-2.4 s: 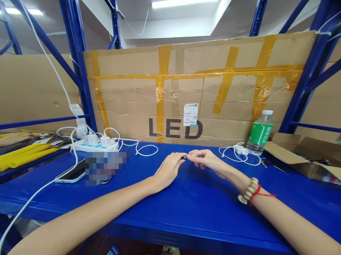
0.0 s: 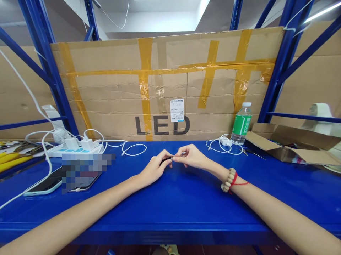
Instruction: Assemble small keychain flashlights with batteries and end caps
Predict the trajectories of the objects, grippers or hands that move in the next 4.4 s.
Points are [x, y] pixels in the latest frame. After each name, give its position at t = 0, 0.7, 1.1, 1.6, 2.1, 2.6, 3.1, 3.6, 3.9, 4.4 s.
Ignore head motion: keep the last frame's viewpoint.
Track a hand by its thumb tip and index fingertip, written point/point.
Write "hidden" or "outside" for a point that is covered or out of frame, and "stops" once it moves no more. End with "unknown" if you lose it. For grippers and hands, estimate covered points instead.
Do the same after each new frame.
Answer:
left hand: [172, 159]/[173, 161] [172, 161]/[177, 162] [171, 158]/[174, 163] [172, 162]/[172, 167] [172, 164]/[171, 166] [172, 164]/[177, 155] [172, 161]/[176, 162] stops
right hand: [171, 159]/[177, 161] [173, 160]/[181, 164] [171, 158]/[173, 155] [174, 162]/[175, 163] [174, 163]/[178, 164] [169, 162]/[178, 167] [167, 155]/[176, 164] [168, 156]/[168, 156] [185, 137]/[185, 140] [201, 151]/[199, 153]

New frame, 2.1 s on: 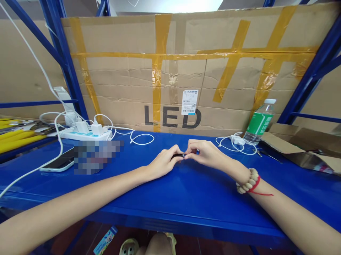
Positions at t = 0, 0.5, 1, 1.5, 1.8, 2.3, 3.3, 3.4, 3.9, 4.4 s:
black keychain flashlight body: [178, 155] [177, 154] [176, 151] [173, 150] [176, 150] [176, 149] [176, 152] [176, 152] [176, 151] [179, 150]
left hand: [182, 156]/[181, 159] [183, 157]/[188, 148] [182, 153]/[186, 154] [181, 149]/[184, 152] [182, 150]/[185, 150] [183, 147]/[185, 152] [184, 153]/[184, 152] [184, 153]/[184, 152] [185, 152]/[185, 151] [183, 149]/[185, 154]
right hand: [185, 156]/[188, 157] [180, 154]/[189, 160] [178, 147]/[186, 157] [179, 148]/[178, 148] [198, 130]/[198, 133] [212, 147]/[210, 148] [204, 151]/[201, 151] [204, 150]/[202, 149] [191, 144]/[188, 141] [185, 153]/[184, 150]

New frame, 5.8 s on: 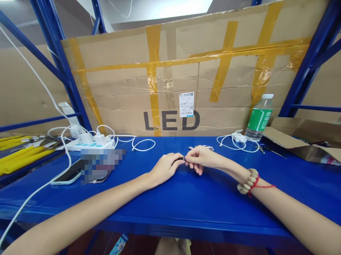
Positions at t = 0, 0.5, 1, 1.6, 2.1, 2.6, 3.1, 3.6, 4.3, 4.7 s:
black keychain flashlight body: [179, 159] [176, 159] [178, 156] [176, 151] [177, 154] [178, 155] [180, 158] [178, 157] [176, 155] [176, 155]
small flashlight end cap: hidden hidden hidden [182, 149] [183, 152] [184, 152] [185, 158] [183, 156] hidden hidden
left hand: [183, 159]/[186, 164] [183, 157]/[187, 161] [184, 157]/[189, 156] [181, 150]/[184, 156] [182, 153]/[184, 159] [183, 156]/[188, 154] [183, 159]/[188, 162] [181, 158]/[181, 160] [179, 156]/[178, 158] [179, 155]/[177, 157]
right hand: [182, 160]/[187, 166] [181, 156]/[188, 164] [180, 150]/[187, 163] [182, 150]/[181, 148] [183, 153]/[182, 152] [185, 154]/[183, 153] [183, 160]/[187, 160] [182, 158]/[186, 158] [181, 154]/[184, 156] [181, 154]/[182, 155]

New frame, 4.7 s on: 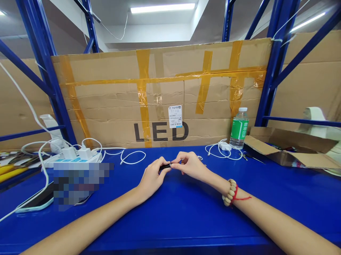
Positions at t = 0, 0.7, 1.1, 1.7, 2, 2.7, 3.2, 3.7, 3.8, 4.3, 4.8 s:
left hand: [169, 167]/[166, 169] [170, 167]/[172, 162] [170, 166]/[173, 161] [170, 166]/[176, 163] [169, 165]/[174, 163] [172, 167]/[174, 173] [173, 172]/[175, 178] [171, 172]/[175, 168] stops
right hand: [170, 166]/[172, 167] [170, 165]/[170, 166] [170, 162]/[171, 167] [169, 164]/[174, 168] [170, 161]/[176, 166] [173, 167]/[175, 168] [172, 172]/[177, 172] [170, 170]/[176, 173] [170, 170]/[176, 172] [170, 169]/[174, 171] [172, 163]/[176, 168]

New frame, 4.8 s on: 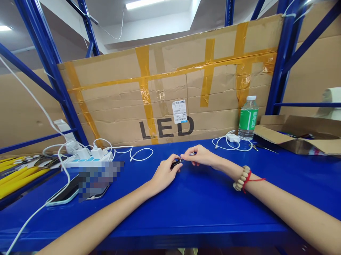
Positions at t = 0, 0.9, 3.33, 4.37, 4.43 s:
black keychain flashlight body: [176, 163] [175, 165] [174, 180] stops

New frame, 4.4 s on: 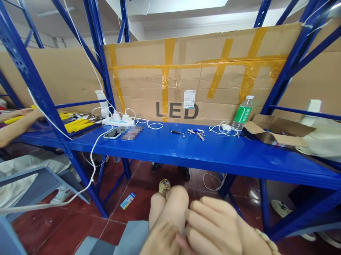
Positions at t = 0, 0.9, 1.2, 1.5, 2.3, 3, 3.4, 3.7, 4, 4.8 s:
left hand: [181, 238]/[184, 238] [176, 134]/[177, 134] [177, 131]/[179, 129] [178, 132]/[179, 132] [177, 129]/[178, 128] stops
right hand: [182, 221]/[198, 235] [197, 140]/[193, 139] [185, 134]/[182, 133] [182, 133]/[182, 134] [183, 133]/[183, 133] [179, 127]/[179, 128] [178, 130]/[180, 128] [178, 134]/[181, 135] stops

